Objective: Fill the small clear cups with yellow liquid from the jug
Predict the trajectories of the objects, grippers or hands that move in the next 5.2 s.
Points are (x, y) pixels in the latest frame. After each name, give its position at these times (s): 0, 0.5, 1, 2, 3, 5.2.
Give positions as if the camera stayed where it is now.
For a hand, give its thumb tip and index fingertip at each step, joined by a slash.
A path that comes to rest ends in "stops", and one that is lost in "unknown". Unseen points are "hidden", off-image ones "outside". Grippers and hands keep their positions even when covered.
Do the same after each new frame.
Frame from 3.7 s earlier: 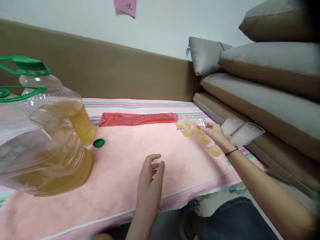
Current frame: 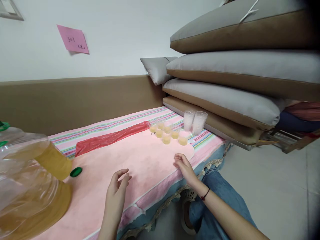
open clear jug with green handle and pink label: (27, 197) (27, 197) (27, 197) (27, 197) (27, 197) (200, 196)
small clear plastic cup: hidden hidden (199, 118) (146, 165) hidden (143, 169)
right hand: (175, 156)/(174, 154) (204, 112)/(207, 107) (198, 112)/(197, 107) (149, 169)/(135, 146) (45, 214)/(52, 173) unknown

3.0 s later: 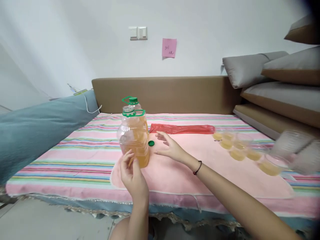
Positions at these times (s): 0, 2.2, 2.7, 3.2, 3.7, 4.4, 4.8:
open clear jug with green handle and pink label: (134, 139) outside (319, 235) (312, 229) (310, 229) (317, 236) (314, 234)
left hand: (137, 157)/(135, 155) outside/(297, 215) outside/(306, 234) outside/(287, 220) outside/(286, 224) outside/(284, 223) (285, 239)/(285, 226)

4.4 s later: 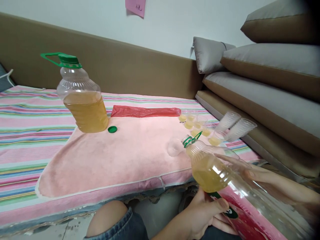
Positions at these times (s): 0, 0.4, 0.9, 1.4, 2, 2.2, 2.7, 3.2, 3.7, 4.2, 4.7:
open clear jug with green handle and pink label: (242, 192) (241, 191) (240, 189) (238, 188) (238, 187) (238, 187) (237, 187) (237, 186) (236, 185) (233, 188) (186, 169)
left hand: (228, 206)/(223, 186) (227, 205)/(223, 187) (226, 204)/(221, 186) (226, 203)/(221, 186) (225, 202)/(221, 185) (225, 202)/(221, 185) (225, 202)/(220, 185) (225, 201)/(221, 185) (223, 198)/(217, 180) (229, 219)/(212, 163) (158, 197)/(152, 152)
right hand: (240, 170)/(218, 155) (238, 168)/(217, 155) (236, 168)/(214, 156) (235, 167)/(214, 154) (236, 167)/(216, 154) (236, 167)/(216, 154) (233, 166)/(212, 155) (234, 165)/(212, 156) (234, 165)/(212, 153) (257, 183)/(219, 153) (202, 200)/(178, 142)

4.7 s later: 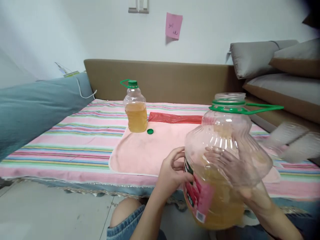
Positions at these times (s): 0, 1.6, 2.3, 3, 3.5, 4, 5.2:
open clear jug with green handle and pink label: (222, 170) (137, 126) stops
small clear plastic cup: (206, 152) (206, 152) (206, 152) (220, 149) (248, 148) hidden (250, 146)
left hand: (199, 179)/(188, 149) (180, 169)/(179, 151) (200, 163)/(196, 148) (213, 161)/(207, 145) (208, 166)/(210, 155) (209, 165)/(210, 156) (203, 163)/(202, 154)
right hand: (240, 190)/(214, 144) (144, 164)/(160, 128) (216, 157)/(216, 147) (219, 154)/(221, 146) (251, 149)/(251, 148) unknown

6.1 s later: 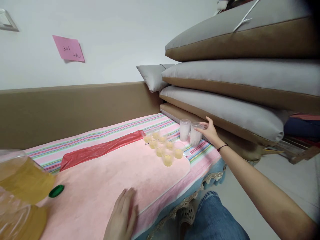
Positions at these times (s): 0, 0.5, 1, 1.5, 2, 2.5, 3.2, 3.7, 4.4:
small clear plastic cup: (197, 131) (198, 128) (198, 129) (198, 130) (197, 130) (198, 128) (176, 135) (131, 188) (103, 220)
left hand: (134, 207)/(136, 191) (134, 208)/(137, 192) (136, 206)/(138, 192) (136, 206)/(138, 192) (137, 206)/(138, 192) (137, 207)/(138, 193) (135, 209)/(136, 194) (126, 228)/(132, 213) outside/(91, 226)
right hand: (199, 123)/(202, 118) (197, 124)/(209, 113) (196, 126)/(209, 113) (195, 128)/(209, 114) (196, 128)/(209, 114) (197, 125)/(211, 113) (176, 136)/(188, 115) (133, 190)/(141, 160) (101, 204)/(111, 168)

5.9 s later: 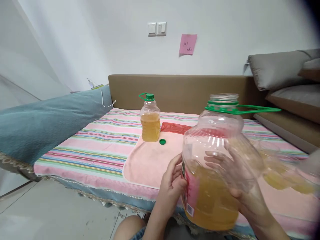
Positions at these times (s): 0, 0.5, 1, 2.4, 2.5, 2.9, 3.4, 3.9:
open clear jug with green handle and pink label: (218, 167) outside outside outside outside outside outside outside
left hand: (185, 177)/(184, 155) outside/(274, 199) outside/(313, 231) outside outside outside outside outside
right hand: (231, 190)/(225, 147) outside unknown

